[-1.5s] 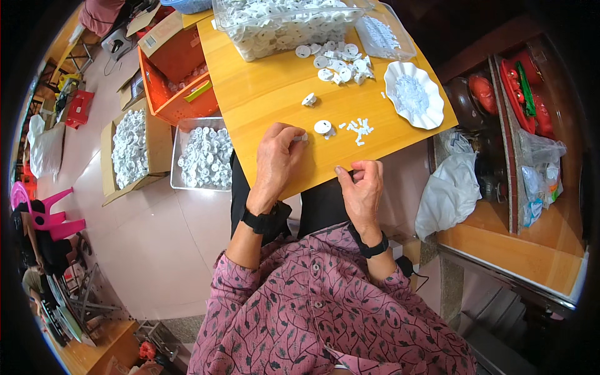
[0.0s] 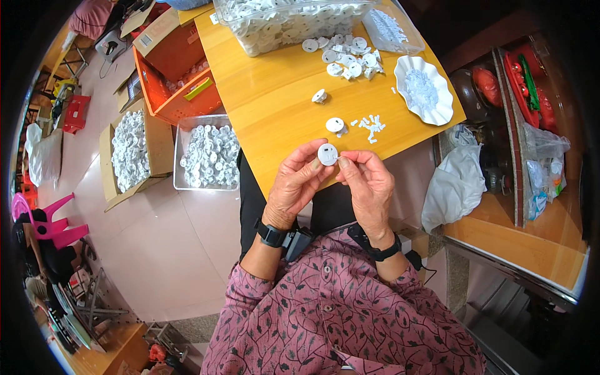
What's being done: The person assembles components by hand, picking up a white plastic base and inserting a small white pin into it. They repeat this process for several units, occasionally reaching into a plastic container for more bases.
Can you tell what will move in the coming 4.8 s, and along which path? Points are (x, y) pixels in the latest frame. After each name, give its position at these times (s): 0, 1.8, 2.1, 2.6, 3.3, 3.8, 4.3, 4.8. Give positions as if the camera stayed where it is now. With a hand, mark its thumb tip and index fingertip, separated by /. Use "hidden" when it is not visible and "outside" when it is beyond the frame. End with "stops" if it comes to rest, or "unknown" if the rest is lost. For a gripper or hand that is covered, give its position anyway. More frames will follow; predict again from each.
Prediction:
right hand: (343, 161)/(343, 154) (340, 167)/(346, 163) (339, 168)/(344, 163) (336, 166)/(344, 163) (339, 166)/(346, 165) (338, 167)/(346, 164) (339, 165)/(340, 166) (339, 163)/(338, 165)

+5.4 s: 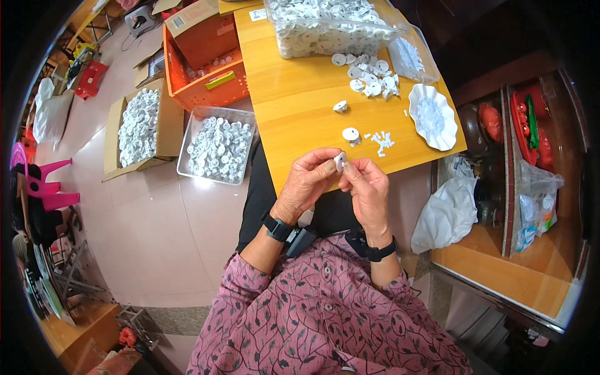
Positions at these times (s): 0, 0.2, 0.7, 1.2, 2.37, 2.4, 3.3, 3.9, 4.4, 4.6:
white round plastic base: (340, 162) (334, 162) (298, 151) hidden hidden hidden hidden hidden hidden hidden
white round plastic base: (351, 134) (351, 134) (351, 134) (351, 134) (327, 147) (326, 147) (330, 148) (334, 148) (344, 158) (344, 160)
left hand: (330, 163)/(337, 151) (323, 164)/(331, 151) (288, 152)/(292, 140) (242, 135)/(239, 129) (319, 142)/(328, 139) (318, 141)/(327, 137) (319, 145)/(331, 133) (321, 147)/(334, 134) (335, 157)/(344, 145) (346, 170)/(348, 146)
right hand: (349, 165)/(347, 168) (345, 167)/(342, 169) (327, 168)/(326, 171) (351, 176)/(348, 178) (354, 159)/(353, 149) (354, 161)/(353, 151) (350, 192)/(352, 176) (359, 183)/(361, 180) (363, 167)/(364, 163) (363, 167)/(363, 163)

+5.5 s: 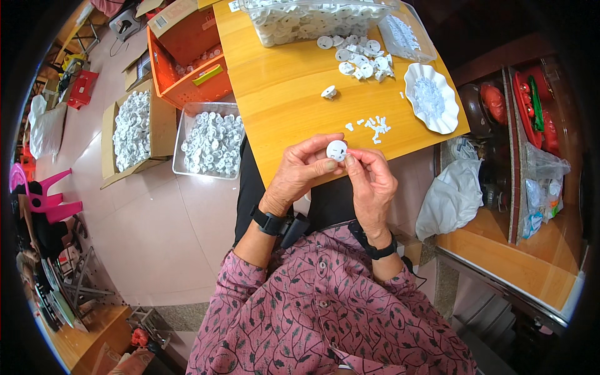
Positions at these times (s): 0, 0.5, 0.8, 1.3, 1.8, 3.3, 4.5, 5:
white round plastic base: (337, 150) (338, 151) (337, 151) (337, 151) (335, 153) (336, 156) (314, 155) hidden
left hand: (337, 162)/(340, 135) (334, 160)/(339, 136) (334, 159)/(339, 137) (335, 160)/(339, 138) (336, 164)/(340, 143) (337, 165)/(341, 148) (312, 162)/(315, 146) (203, 132)/(202, 128)
right hand: (350, 158)/(351, 153) (349, 156)/(351, 152) (347, 156)/(349, 152) (346, 156)/(348, 152) (346, 158)/(349, 154) (346, 160)/(351, 158) (329, 158)/(331, 159) (366, 157)/(368, 157)

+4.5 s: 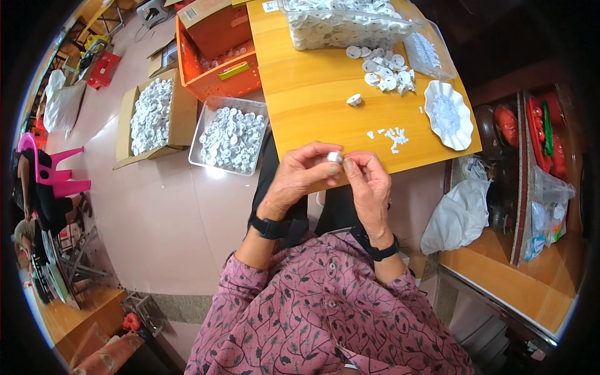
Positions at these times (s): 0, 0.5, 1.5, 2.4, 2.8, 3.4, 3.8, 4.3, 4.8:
white round plastic base: (354, 99) (354, 99) (355, 100) (345, 131) (347, 139) (357, 146) (360, 149) (355, 172) hidden
small white pin: (395, 152) (395, 152) (391, 154) hidden hidden hidden (371, 156) (380, 154) (388, 152)
left hand: (332, 164)/(337, 150) (228, 124)/(227, 121) (353, 122)/(352, 104) (339, 123)/(343, 118) (334, 129)/(346, 126) (347, 142)/(359, 132) (353, 148)/(364, 140) (360, 155)/(368, 144) (327, 141)/(333, 132)
right hand: (349, 162)/(350, 164) (383, 165)/(385, 166) (393, 165)/(395, 156) (364, 187)/(378, 167) (372, 185)/(372, 178) (377, 168)/(379, 167) (376, 155)/(373, 154) (375, 155)/(372, 154) (391, 157)/(390, 154)

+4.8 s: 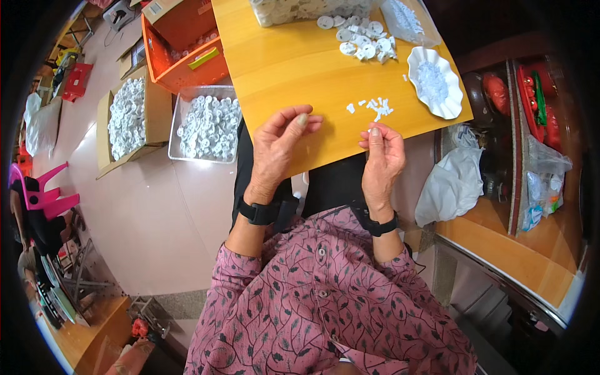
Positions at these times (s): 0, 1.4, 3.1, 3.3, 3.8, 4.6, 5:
left hand: (303, 119)/(309, 109) (305, 126)/(307, 117) (310, 135)/(309, 127) (309, 134)/(308, 127) (310, 134)/(309, 127) (311, 131)/(309, 124) (319, 127)/(314, 122)
right hand: (375, 130)/(374, 127) (353, 189)/(354, 189) (313, 197)/(309, 191) (312, 209)/(308, 203) (313, 226)/(308, 221) (319, 234)/(314, 230) (320, 228)/(315, 225)

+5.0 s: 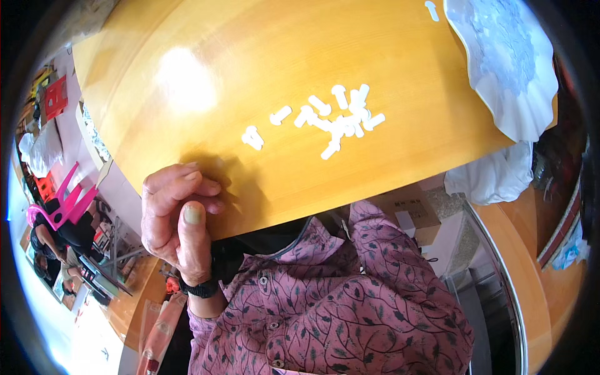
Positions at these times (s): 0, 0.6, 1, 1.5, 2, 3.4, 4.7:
white round plastic base: hidden hidden hidden hidden hidden (282, 227) (226, 210)
left hand: (190, 205)/(193, 177) (195, 202)/(198, 175) (196, 205)/(200, 179) (203, 208)/(205, 183) (211, 188)/(212, 170) (276, 224)/(277, 207) (228, 229)/(215, 187)
right hand: (326, 186)/(320, 182) (337, 183)/(331, 179) (336, 173)/(330, 169) (341, 156)/(334, 153) (357, 134)/(351, 130) (326, 238)/(315, 232) (242, 224)/(248, 216)

